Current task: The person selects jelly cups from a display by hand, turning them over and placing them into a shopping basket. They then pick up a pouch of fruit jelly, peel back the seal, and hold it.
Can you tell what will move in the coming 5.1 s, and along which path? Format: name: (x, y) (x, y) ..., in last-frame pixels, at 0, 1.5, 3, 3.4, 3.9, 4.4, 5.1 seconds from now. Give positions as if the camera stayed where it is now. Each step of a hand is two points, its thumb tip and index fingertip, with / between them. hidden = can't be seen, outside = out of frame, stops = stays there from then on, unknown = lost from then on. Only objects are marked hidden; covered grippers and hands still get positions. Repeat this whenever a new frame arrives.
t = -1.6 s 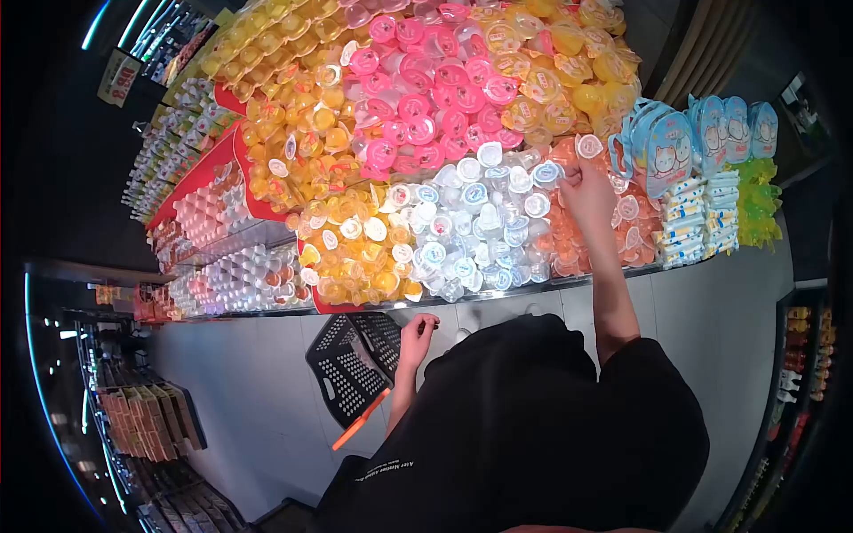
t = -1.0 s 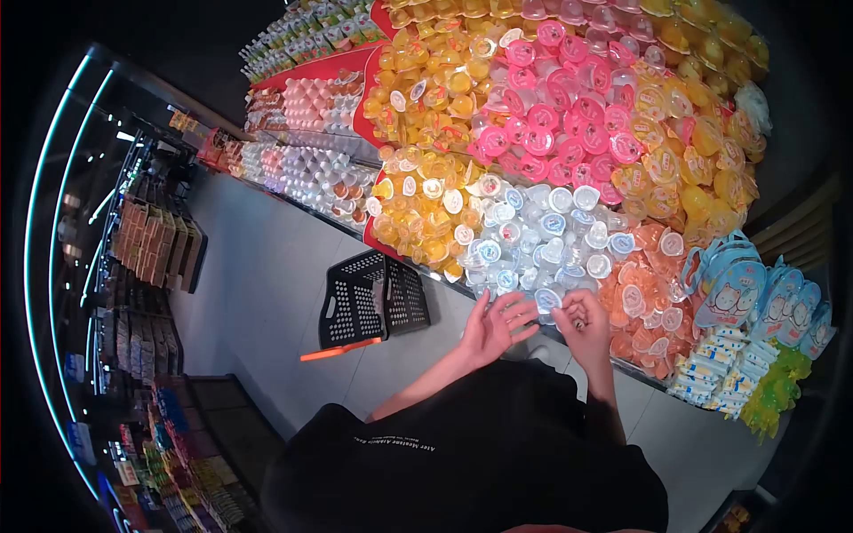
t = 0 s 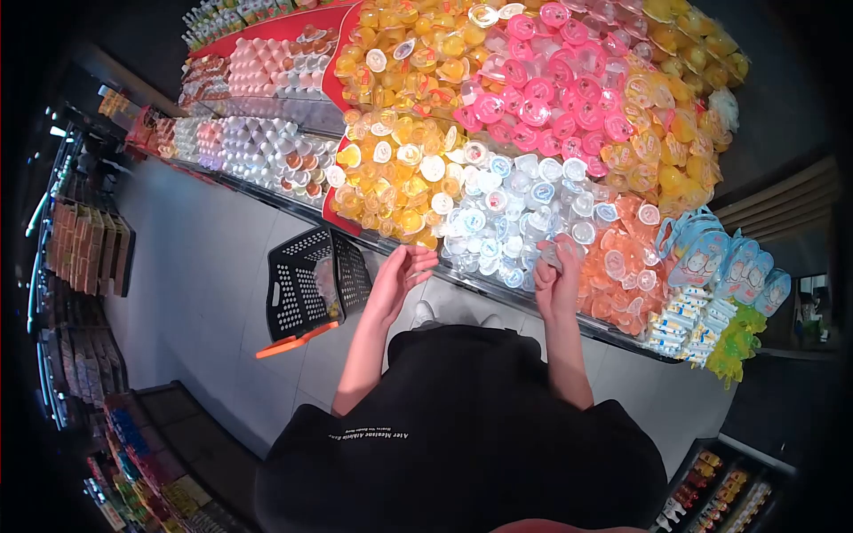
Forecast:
clear jelly cup with blue lid: (550, 260) (499, 288) (525, 316) (592, 235) (592, 236) (484, 302) (446, 246)
left hand: (397, 243)/(425, 247) (407, 255)/(415, 254) (465, 284)/(473, 283) (482, 301)/(487, 300) (474, 306)/(480, 307) (490, 284)/(503, 275) (452, 251)/(449, 235)
right hand: (566, 249)/(559, 234) (508, 275)/(500, 272) (533, 297)/(524, 297) (584, 243)/(598, 229) (586, 245)/(600, 229) (491, 302)/(500, 284) (583, 258)/(564, 235)

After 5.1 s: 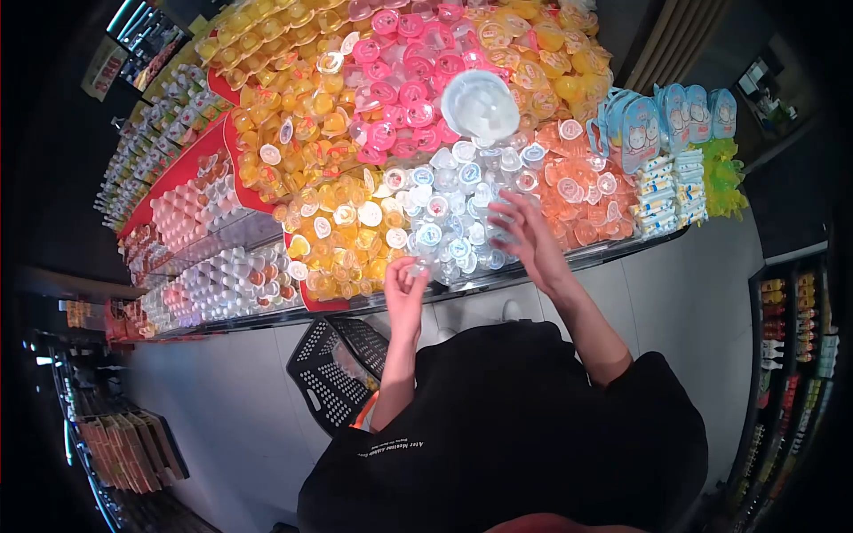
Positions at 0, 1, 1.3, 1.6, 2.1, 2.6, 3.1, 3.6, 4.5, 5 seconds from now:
clear jelly cup with blue lid: (417, 270) (426, 305) (455, 315) (461, 307) (423, 319) (421, 277) hidden hidden (333, 352) (302, 390)
clear jelly cup with blue lid: (480, 107) (514, 204) (521, 203) (473, 279) (420, 299) (374, 281) hidden hidden hidden hidden
clear jelly cup with blue lid: hidden hidden hidden hidden (511, 276) (528, 244) (478, 354) hidden hidden hidden
left hand: (425, 272)/(414, 260) (416, 294)/(421, 284) (453, 306)/(465, 288) (462, 285)/(473, 272) (422, 297)/(420, 298) (388, 261)/(415, 230) (482, 315)/(486, 305) (428, 365)/(425, 364) (343, 360)/(339, 357) (310, 390)/(309, 382)
right hand: (530, 205)/(504, 197) (508, 209)/(522, 191) (518, 213)/(528, 199) (479, 290)/(476, 265) (509, 258)/(499, 261) (522, 239)/(508, 233) (487, 290)/(457, 307) (452, 268)/(452, 266) (428, 317)/(428, 315) (447, 335)/(448, 334)

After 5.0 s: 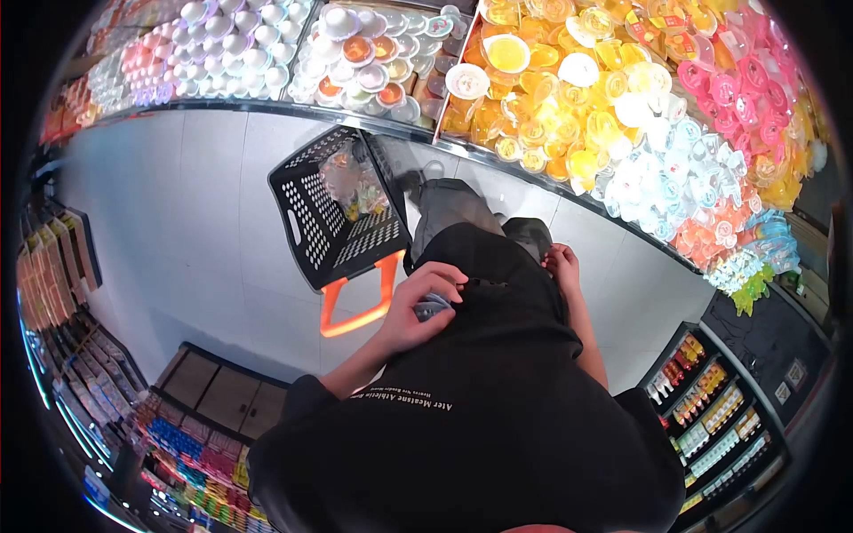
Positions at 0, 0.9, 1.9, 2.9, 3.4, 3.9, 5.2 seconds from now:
clear jelly cup with blue lid: (431, 308) (371, 309) (338, 312) (337, 298) (348, 299) (381, 333) hidden
clear jelly cup with blue lid: hidden hidden hidden (371, 197) (380, 256) hidden (566, 338)
left hand: (451, 312)/(456, 301) (361, 307)/(353, 296) (341, 315)/(331, 317) (337, 299)/(322, 285) (341, 295)/(332, 283) (388, 338)/(379, 322) (438, 299)/(437, 289)
right hand: (554, 249)/(552, 246) (515, 258)/(516, 258) (406, 177)/(406, 172) (376, 200)/(367, 190) (381, 251)/(378, 259) (413, 330)/(409, 324) (580, 338)/(573, 329)

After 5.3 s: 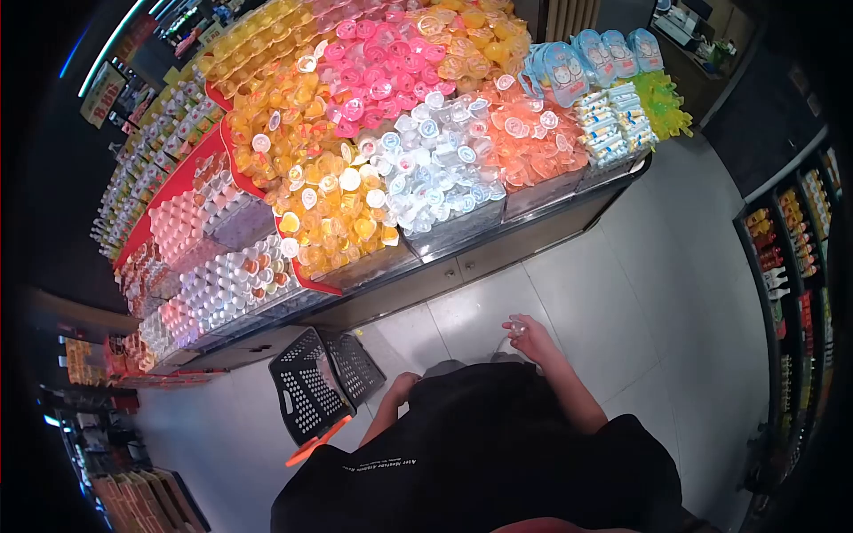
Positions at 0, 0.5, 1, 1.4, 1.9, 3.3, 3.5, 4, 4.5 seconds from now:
clear jelly cup with blue lid: hidden (402, 338) (421, 215) (426, 187) (450, 156) (494, 142) (490, 141) (464, 151) (389, 139)
clear jelly cup with blue lid: (516, 329) (511, 217) (456, 97) stops
left hand: (421, 381)/(422, 378) (404, 337)/(406, 334) (424, 213)/(428, 206) (426, 175)/(434, 174) (434, 158)/(444, 154) (385, 133)/(376, 129) (381, 129)/(374, 125) (471, 155)/(459, 136) (396, 145)/(380, 134)
right hand: (521, 315)/(510, 317) (508, 212)/(500, 209) (450, 90)/(452, 86) (467, 102)/(472, 109) (456, 160)/(449, 149) (500, 143)/(490, 138) (497, 143)/(486, 140) (470, 159)/(468, 157) (469, 157)/(463, 152)

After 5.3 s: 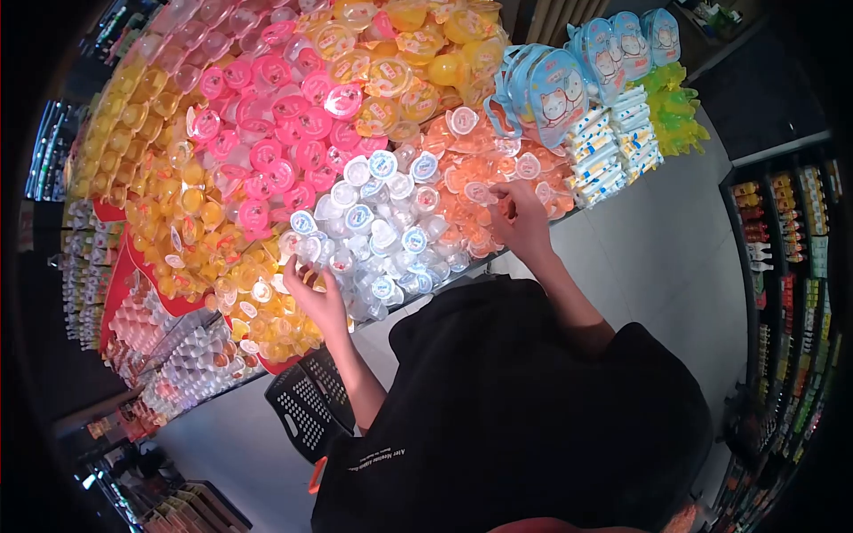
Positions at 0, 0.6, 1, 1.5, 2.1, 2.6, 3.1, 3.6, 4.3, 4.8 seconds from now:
orange-pink jelly cup: (504, 204) (498, 202) (466, 248) (494, 206) (492, 198) hidden hidden hidden hidden hidden
small yellow jelly cup: hidden hidden hidden hidden hidden hidden hidden hidden (236, 296) (360, 349)
left hand: (326, 269)/(299, 256) (401, 267)/(399, 262) (478, 258)/(470, 233) (491, 212)/(494, 187) (497, 208)/(494, 178) (481, 271)/(476, 270) (407, 291)/(402, 293) (282, 329)/(279, 326) (241, 291)/(233, 292) (345, 357)/(334, 339)
right hand: (492, 211)/(495, 195) (481, 206)/(496, 203) (495, 243)/(496, 241) (527, 218)/(524, 215) (539, 224)/(534, 224) (498, 230)/(505, 244) (442, 260)/(445, 266) (352, 310)/(354, 318) (369, 343)/(370, 346) (368, 327)/(360, 334)

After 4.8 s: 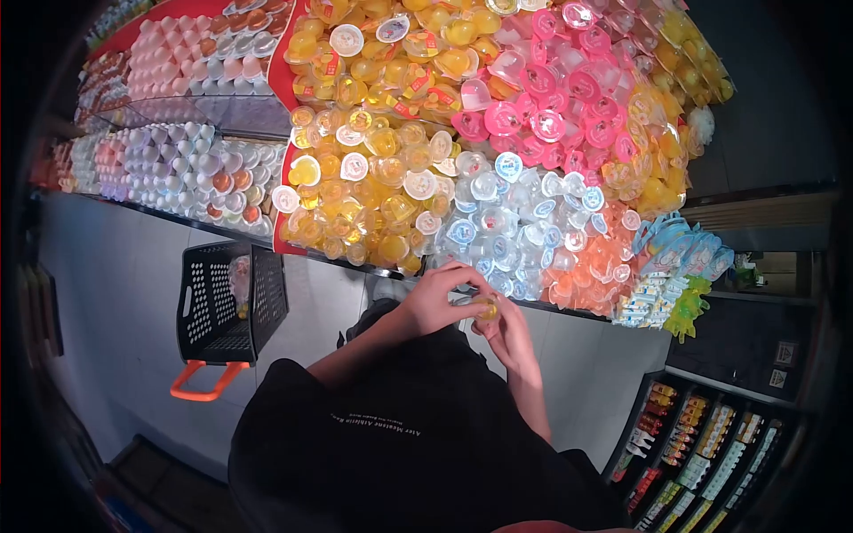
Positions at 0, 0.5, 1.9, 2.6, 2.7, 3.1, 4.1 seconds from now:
small yellow jelly cup: (489, 310) (478, 302) (410, 137) hidden hidden hidden hidden
large yellow fruit jelly cup: hidden hidden hidden (673, 203) (673, 203) (690, 198) (627, 258)
left hand: (481, 309)/(486, 286) (476, 310)/(491, 291) (407, 151)/(412, 126) (451, 303)/(455, 299) (459, 307)/(461, 303) (497, 274)/(487, 278) (582, 302)/(583, 293)
right hand: (502, 296)/(480, 295) (490, 307)/(479, 300) (447, 318)/(441, 307) (486, 291)/(480, 296) (537, 269)/(526, 270) (692, 209)/(702, 201) (640, 281)/(657, 248)

